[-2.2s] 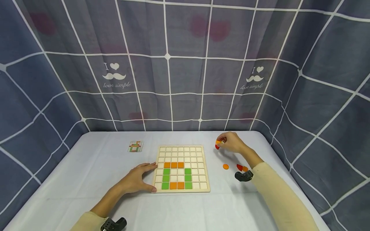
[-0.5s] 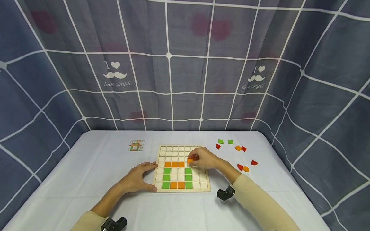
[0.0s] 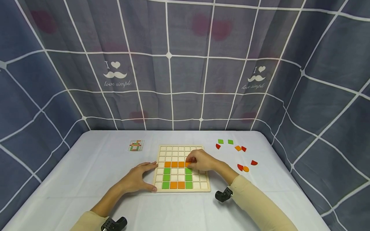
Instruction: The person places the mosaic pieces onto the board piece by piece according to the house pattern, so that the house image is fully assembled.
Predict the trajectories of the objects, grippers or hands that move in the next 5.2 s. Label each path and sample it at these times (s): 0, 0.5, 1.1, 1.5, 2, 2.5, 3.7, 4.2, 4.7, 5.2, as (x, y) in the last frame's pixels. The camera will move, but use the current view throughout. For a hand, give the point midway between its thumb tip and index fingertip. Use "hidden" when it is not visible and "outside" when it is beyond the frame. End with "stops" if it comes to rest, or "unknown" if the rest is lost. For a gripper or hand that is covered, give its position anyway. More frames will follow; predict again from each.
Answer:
red quarter-circle tile: (218, 146) (218, 146) (218, 146) (218, 146) (219, 146) (219, 146) (178, 153) (166, 160) (161, 163) (161, 164)
right hand: (185, 167) (188, 163) (205, 143) (216, 142) (218, 148) (217, 149) (176, 155) (163, 163) (158, 167) (158, 167)

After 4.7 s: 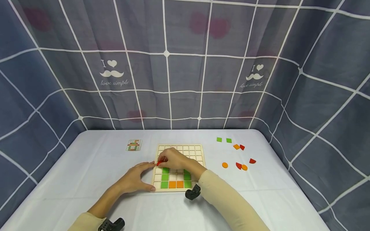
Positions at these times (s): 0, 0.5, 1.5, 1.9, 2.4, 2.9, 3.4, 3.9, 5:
red quarter-circle tile: (238, 166) (238, 166) (238, 166) (238, 166) (238, 166) (238, 166) (238, 162) (237, 162) (204, 156)
right hand: (156, 166) (156, 166) (176, 153) (197, 144) (228, 145) (236, 164) (235, 166) (235, 165) (201, 161)

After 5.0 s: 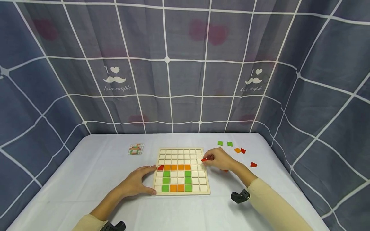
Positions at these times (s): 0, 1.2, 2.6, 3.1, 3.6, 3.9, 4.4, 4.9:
red quarter-circle tile: (204, 159) (193, 167) stops
green square tile: (230, 144) (230, 144) (230, 144) (230, 144) (229, 144) (229, 144) (221, 141) (208, 142)
right hand: (202, 164) (193, 172) (236, 154) (232, 145) (230, 145) (229, 146) (221, 143) (207, 145)

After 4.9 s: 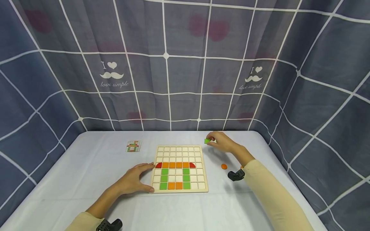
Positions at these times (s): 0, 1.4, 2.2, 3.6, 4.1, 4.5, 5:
green square tile: (207, 141) (172, 158) stops
right hand: (206, 143) (170, 161) (170, 160) (198, 137) (214, 136) (220, 140) (220, 142)

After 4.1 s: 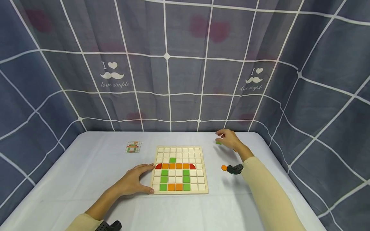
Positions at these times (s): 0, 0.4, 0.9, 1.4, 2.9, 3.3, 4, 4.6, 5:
green square tile: (219, 142) (219, 142) (219, 142) (218, 142) (186, 154) (179, 159) stops
right hand: (215, 137) (220, 141) (220, 143) (220, 143) (187, 155) (179, 160) (179, 161) (184, 158) (202, 154)

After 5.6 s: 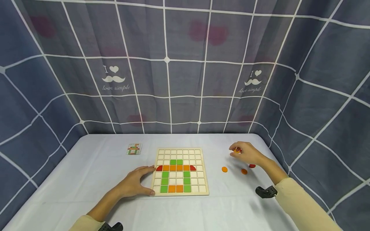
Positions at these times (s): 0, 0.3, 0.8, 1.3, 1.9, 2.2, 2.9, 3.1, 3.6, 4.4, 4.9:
red quarter-circle tile: (252, 166) (252, 166) (252, 166) (252, 163) (250, 163) (248, 162) (224, 150) (215, 150) (193, 152) (167, 160) (167, 162)
right hand: (230, 154) (243, 156) (250, 164) (249, 167) (249, 166) (246, 164) (223, 153) (214, 152) (190, 153) (164, 163) (161, 164)

